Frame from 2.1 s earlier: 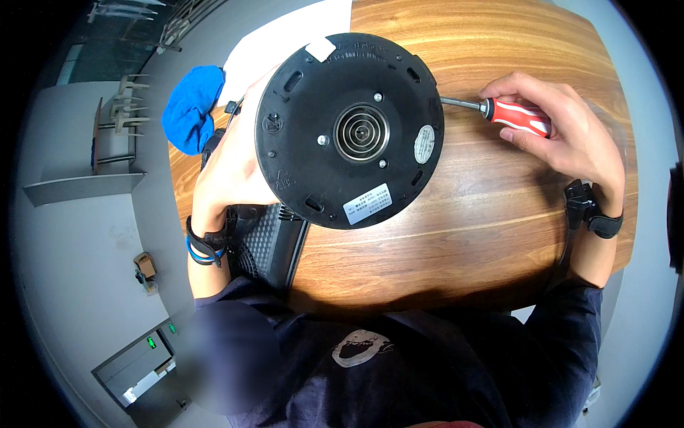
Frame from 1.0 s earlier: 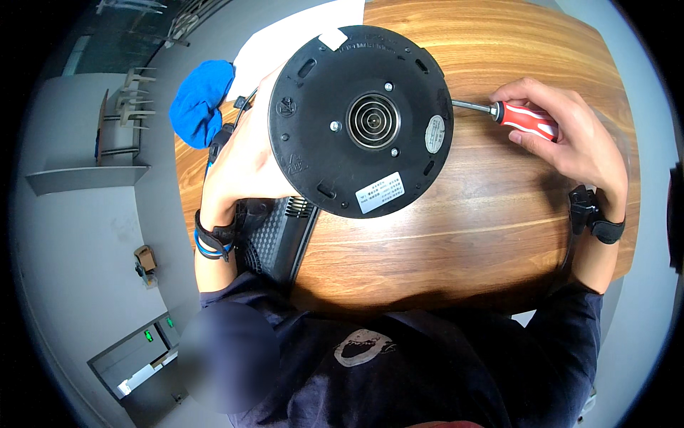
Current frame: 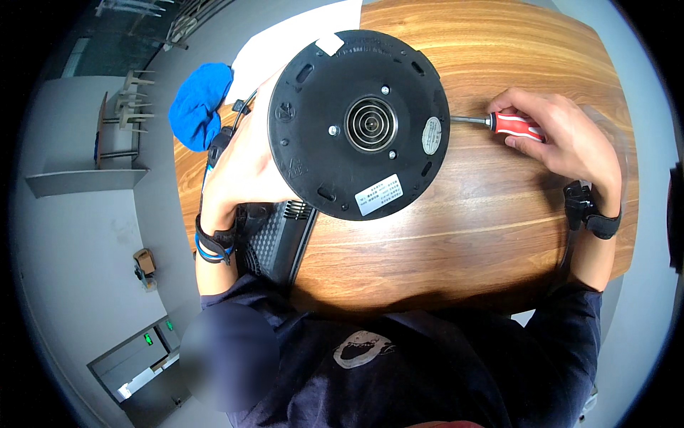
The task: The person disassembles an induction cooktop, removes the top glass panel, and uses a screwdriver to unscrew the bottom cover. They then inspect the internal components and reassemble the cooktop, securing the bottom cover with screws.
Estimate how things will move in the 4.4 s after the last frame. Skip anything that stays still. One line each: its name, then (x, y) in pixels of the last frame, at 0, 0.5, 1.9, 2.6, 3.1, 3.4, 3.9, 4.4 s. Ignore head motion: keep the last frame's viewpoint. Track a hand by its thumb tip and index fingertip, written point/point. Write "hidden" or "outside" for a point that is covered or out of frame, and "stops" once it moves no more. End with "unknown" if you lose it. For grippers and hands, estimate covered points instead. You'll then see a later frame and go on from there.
black electric kettle: hidden hidden (383, 157) (381, 153) (377, 148) (373, 139) (374, 137) (379, 134)
red and white screwdriver: (513, 125) (510, 120) (495, 123) (501, 96) (504, 98) (509, 107) (509, 134) (508, 136)
small white square piece: hidden hidden (456, 133) (469, 96) (467, 117) (467, 117) (467, 117) hidden
right hand: (512, 140)/(497, 109) (507, 136)/(500, 102) (455, 151)/(452, 112) (481, 98)/(479, 87) (488, 100)/(480, 74) (499, 114)/(495, 91) (497, 135)/(504, 114) (497, 129)/(495, 94)

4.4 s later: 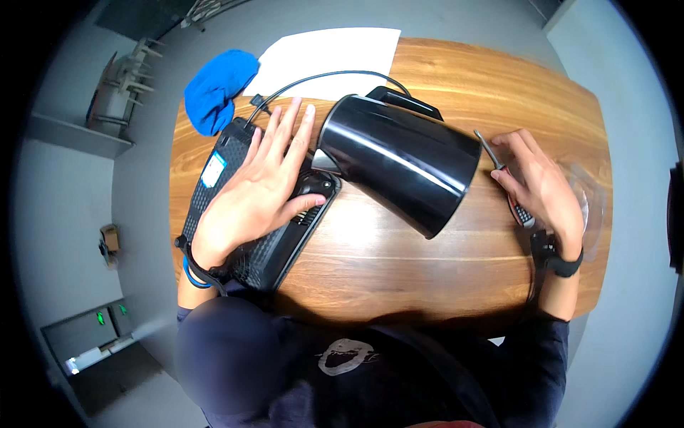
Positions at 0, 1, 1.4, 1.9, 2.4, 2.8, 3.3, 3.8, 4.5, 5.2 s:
black electric kettle: (398, 160) (406, 157) (403, 172) (419, 177) (407, 156) (397, 186) (399, 177) (407, 173) (415, 167) (398, 171)
round kettle lid with clear knob: hidden hidden hidden hidden (370, 158) (377, 204) (383, 190) (407, 176) (505, 70) (436, 137)
blue cloth: (217, 90) (217, 90) (217, 90) (217, 90) (217, 90) (217, 90) (217, 90) (217, 90) (217, 90) (233, 73)
left hand: (320, 202)/(316, 110) (301, 213)/(305, 153) (332, 192)/(349, 99) (360, 205)/(392, 120) (358, 205)/(398, 123) (399, 222)/(415, 117) (390, 232)/(385, 107) (401, 216)/(387, 117) (386, 226)/(376, 114) (237, 113)/(238, 88)
right hand: (496, 174)/(501, 145) (442, 206)/(435, 130) (444, 233)/(414, 178) (451, 237)/(428, 190) (432, 209)/(447, 127) (442, 207)/(481, 104) (409, 183)/(407, 142) (436, 158)/(426, 133) (541, 68)/(503, 49) (487, 95)/(459, 56)

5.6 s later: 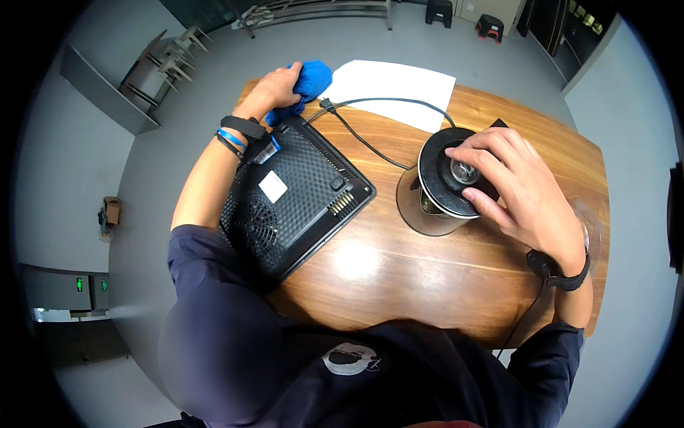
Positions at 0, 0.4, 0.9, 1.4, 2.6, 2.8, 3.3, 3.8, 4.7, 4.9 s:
black electric kettle: (442, 187) (442, 187) (442, 187) (442, 187) (442, 187) (442, 187) (442, 187) (442, 187) (470, 210) (476, 216)
round kettle lid with clear knob: (460, 172) (462, 171) (503, 135) (525, 130) (497, 182) (500, 180) (500, 180) (500, 180) (514, 203) (517, 208)
blue cloth: (307, 86) (309, 73) (402, 116) (401, 153) (430, 155) (440, 134) (450, 144) (446, 142) (498, 166) (518, 150)
left hand: (298, 97)/(300, 64) (290, 65)/(282, 54) (377, 102)/(374, 74) (409, 152)/(409, 116) (420, 170)/(453, 102) (438, 151)/(452, 75) (402, 112)/(406, 84) (383, 159)/(390, 142) (452, 234)/(483, 161) (456, 236)/(480, 124)
right hand: (467, 193)/(459, 156) (461, 180)/(462, 151) (507, 131)/(493, 105) (526, 128)/(506, 84) (495, 208)/(486, 176) (490, 204)/(491, 138) (487, 171)/(508, 88) (501, 158)/(488, 124) (481, 204)/(486, 152) (508, 164)/(519, 132)

